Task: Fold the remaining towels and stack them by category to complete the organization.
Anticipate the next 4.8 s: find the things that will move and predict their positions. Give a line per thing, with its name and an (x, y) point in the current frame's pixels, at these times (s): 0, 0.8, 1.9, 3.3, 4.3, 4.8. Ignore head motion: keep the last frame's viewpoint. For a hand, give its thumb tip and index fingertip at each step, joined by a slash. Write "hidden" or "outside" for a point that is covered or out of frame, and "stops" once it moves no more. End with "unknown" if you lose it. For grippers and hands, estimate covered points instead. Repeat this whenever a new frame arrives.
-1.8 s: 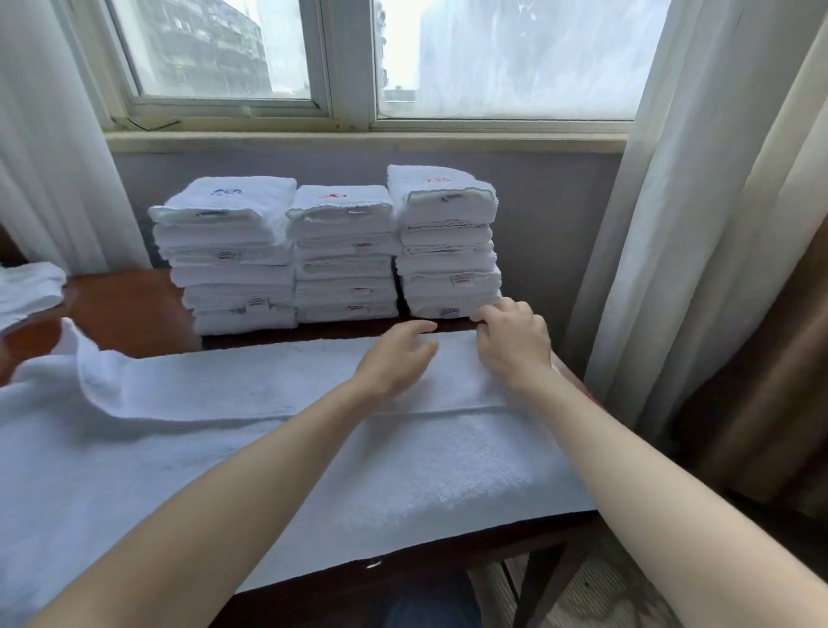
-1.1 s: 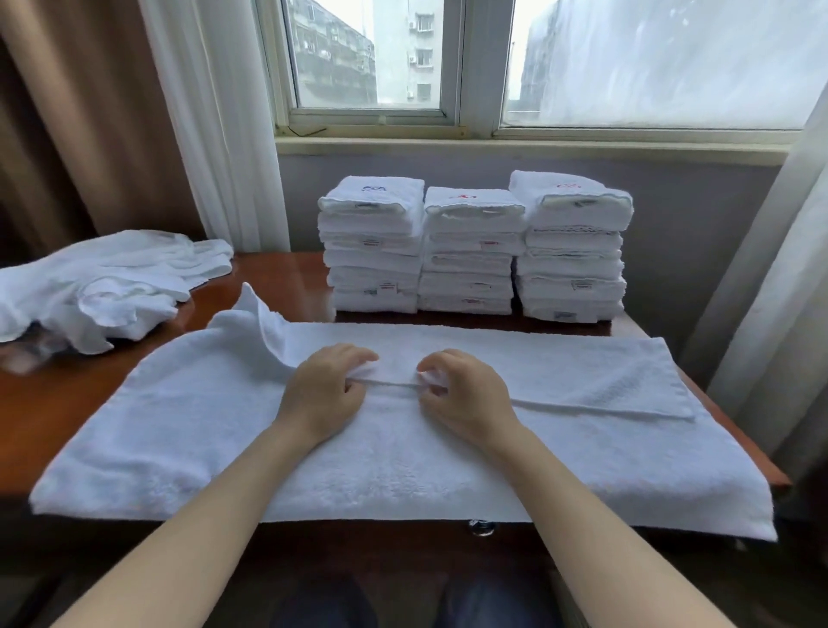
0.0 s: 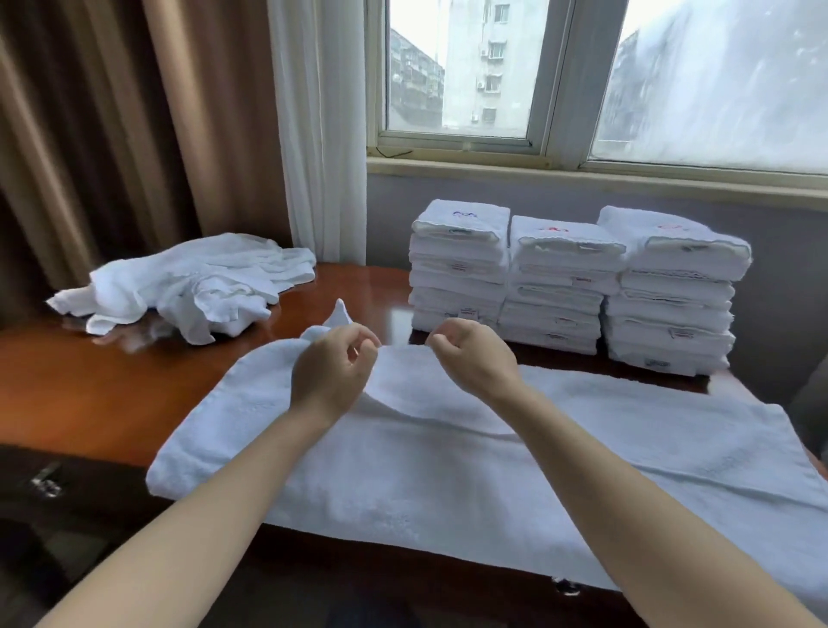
white towel with red flower logo: (459, 453) (377, 430) (442, 450) (504, 469) (495, 401) (494, 407)
left hand: (365, 338)/(375, 347) (292, 320)/(296, 327) (312, 349)/(320, 330) (230, 469)/(242, 465) (294, 338)/(313, 323) (350, 353)/(340, 333)
right hand: (440, 336)/(439, 348) (325, 259)/(325, 270) (350, 347)/(332, 333) (339, 529)/(320, 450) (428, 347)/(422, 352) (423, 351)/(417, 351)

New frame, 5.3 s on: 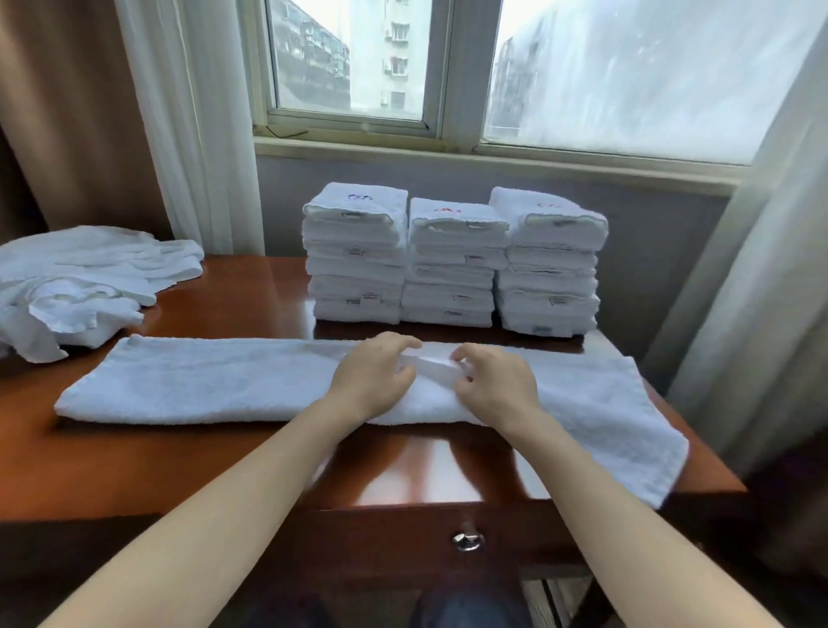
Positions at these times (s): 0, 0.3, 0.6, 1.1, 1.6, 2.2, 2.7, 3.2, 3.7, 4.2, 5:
white towel with red flower logo: (395, 388) (354, 388) (369, 385) (396, 384) (398, 383) (371, 385) (391, 387) (404, 387) (385, 384) (380, 383) (411, 379)
left hand: (407, 363)/(421, 339) (486, 368)/(494, 360) (487, 343)/(491, 343) (567, 384)/(557, 354) (564, 371)/(553, 354) (501, 366)/(503, 344) (391, 355)/(388, 331) (325, 364)/(328, 339) (241, 359)/(249, 339) (165, 357)/(117, 349) (287, 289)/(262, 270)
right hand: (469, 373)/(451, 353) (553, 380)/(533, 359) (605, 355)/(586, 335) (627, 358)/(632, 349) (631, 348)/(622, 334) (521, 368)/(520, 347) (411, 357)/(409, 333) (366, 365)/(374, 340) (275, 361)/(268, 357) (234, 374)/(253, 342) (300, 293)/(278, 299)

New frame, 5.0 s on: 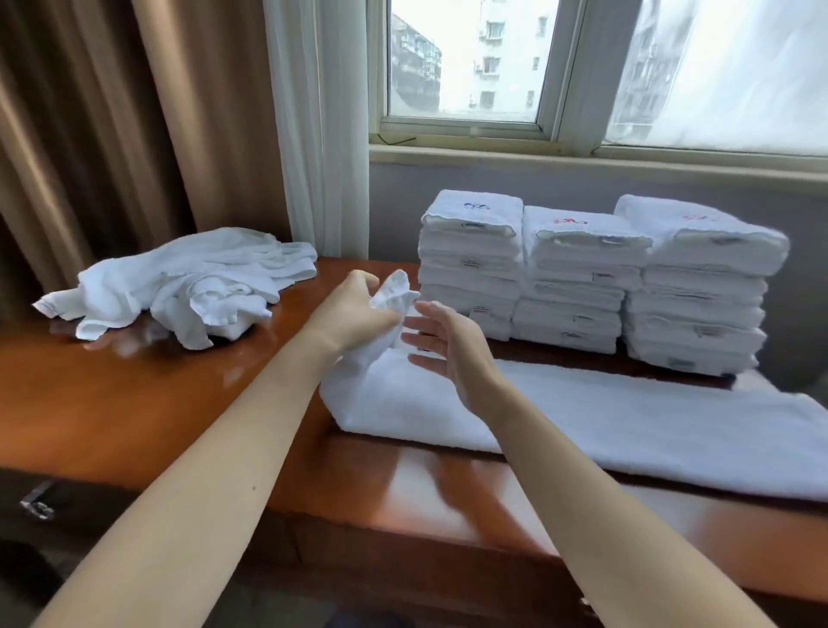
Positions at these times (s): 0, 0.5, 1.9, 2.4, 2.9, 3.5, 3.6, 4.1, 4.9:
white towel with red flower logo: (530, 408) (604, 421) (565, 421) (534, 414) (535, 418) (546, 409) (524, 404) (452, 386) (461, 397)
left hand: (409, 302)/(383, 280) (521, 346)/(542, 334) (479, 375)/(463, 341) (701, 433)/(684, 396) (701, 440)/(692, 410) (603, 260)/(613, 326) (566, 292)/(559, 322) (407, 347)/(401, 341) (439, 354)/(442, 332)
right hand: (422, 308)/(401, 312) (550, 367)/(543, 362) (530, 375)/(528, 349) (757, 426)/(754, 397) (748, 431)/(752, 423) (639, 279)/(611, 303) (593, 287)/(565, 287) (491, 344)/(470, 323) (479, 378)/(483, 350)

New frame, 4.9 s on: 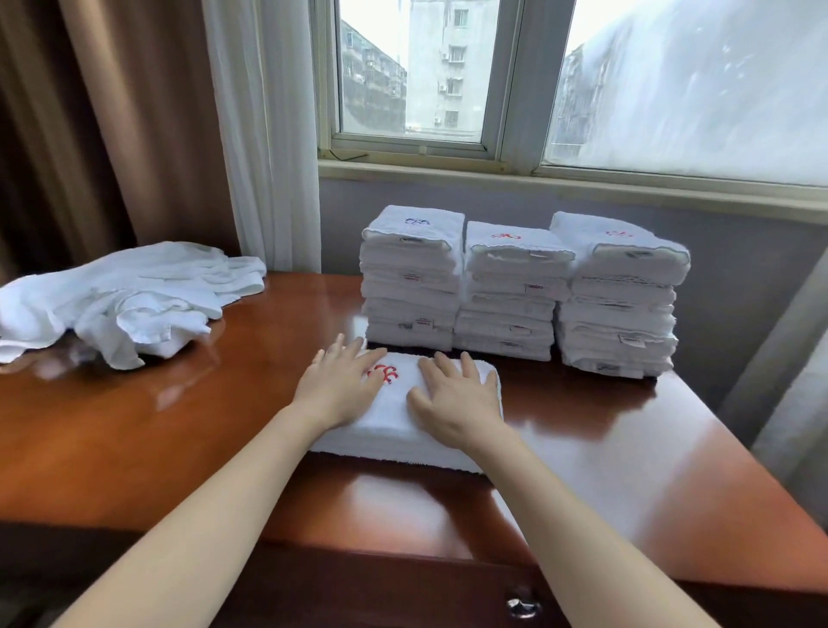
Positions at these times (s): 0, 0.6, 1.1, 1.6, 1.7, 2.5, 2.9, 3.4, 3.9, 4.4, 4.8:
white towel with red flower logo: (401, 408) (410, 408) (421, 432) (452, 440) (452, 438) (430, 368) (420, 217) (417, 160) (420, 218) (413, 210) (417, 208)
left hand: (379, 366)/(384, 344) (372, 376)/(366, 354) (401, 416)/(371, 409) (394, 465)/(426, 421) (398, 467)/(426, 414) (362, 432)/(390, 324) (357, 259)/(383, 153) (373, 173)/(382, 107) (383, 216)/(391, 197) (378, 201)/(373, 187) (234, 257)/(234, 230)
right hand: (416, 388)/(423, 360) (453, 393)/(438, 378) (496, 405)/(519, 374) (504, 453)/(489, 418) (505, 459)/(497, 400) (504, 437)/(486, 323) (481, 269)/(478, 165) (458, 184)/(458, 118) (454, 221)/(454, 212) (437, 190)/(432, 183) (285, 232)/(269, 219)

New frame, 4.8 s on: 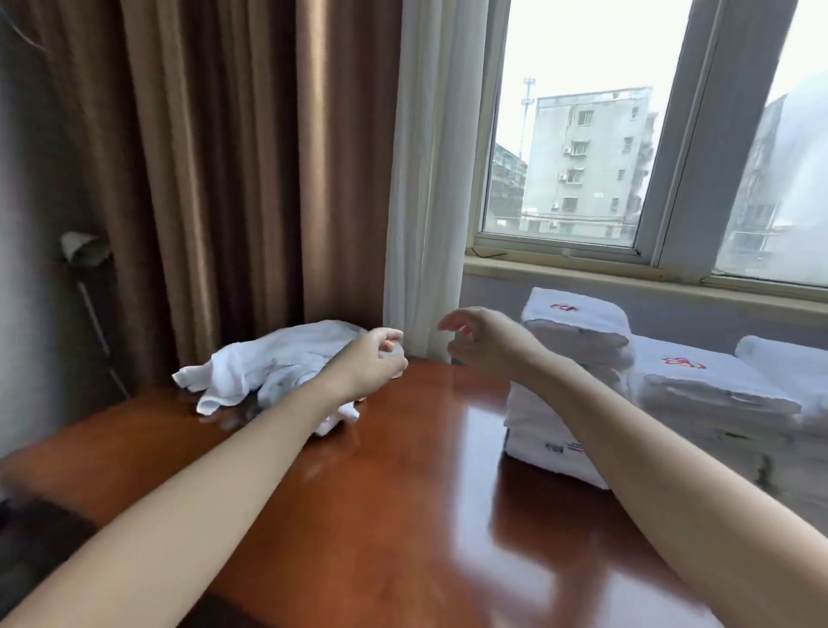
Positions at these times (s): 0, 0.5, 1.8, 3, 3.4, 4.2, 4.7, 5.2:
white towel with purple flower logo: (274, 356) (274, 356) (300, 334) (424, 551) (457, 624) outside outside outside
left hand: (402, 360)/(403, 333) (285, 372)/(293, 364) (266, 320)/(275, 327) (470, 528)/(474, 495) (454, 590)/(498, 619) outside (551, 541)/(567, 500) (551, 499)/(563, 494)
right hand: (452, 343)/(437, 328) (343, 365)/(328, 352) (335, 310)/(334, 316) (548, 611)/outside (547, 560)/(505, 517) outside (684, 570)/(686, 564) (673, 618)/(655, 554)

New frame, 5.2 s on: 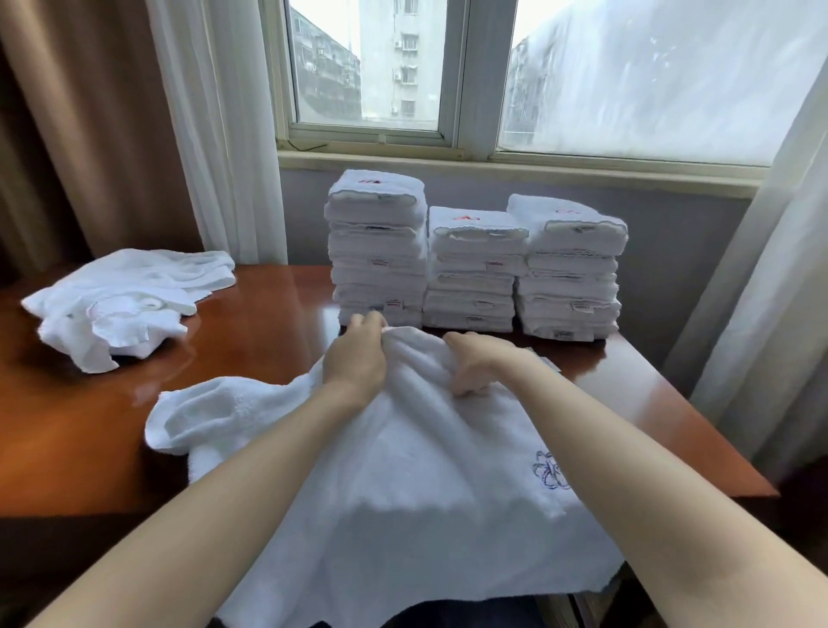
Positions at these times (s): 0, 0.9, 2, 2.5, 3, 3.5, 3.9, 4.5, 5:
white towel with purple flower logo: (395, 473) (434, 387) (441, 405) (446, 437) (453, 429) (436, 437) (413, 450) (440, 436) (447, 446)
left hand: (369, 338)/(379, 333) (388, 248)/(380, 187) (400, 228)/(394, 169) (425, 355)/(436, 323) (424, 320)/(435, 310) (424, 325)/(434, 321) (440, 380)/(430, 393) (522, 395)/(523, 367) (517, 375)/(528, 365)
right hand: (459, 391)/(451, 358) (580, 213)/(581, 206) (591, 179)/(588, 171) (534, 334)/(529, 327) (548, 319)/(537, 306) (589, 326)/(578, 322) (586, 395)/(577, 397) (566, 389)/(566, 367) (566, 372)/(570, 349)

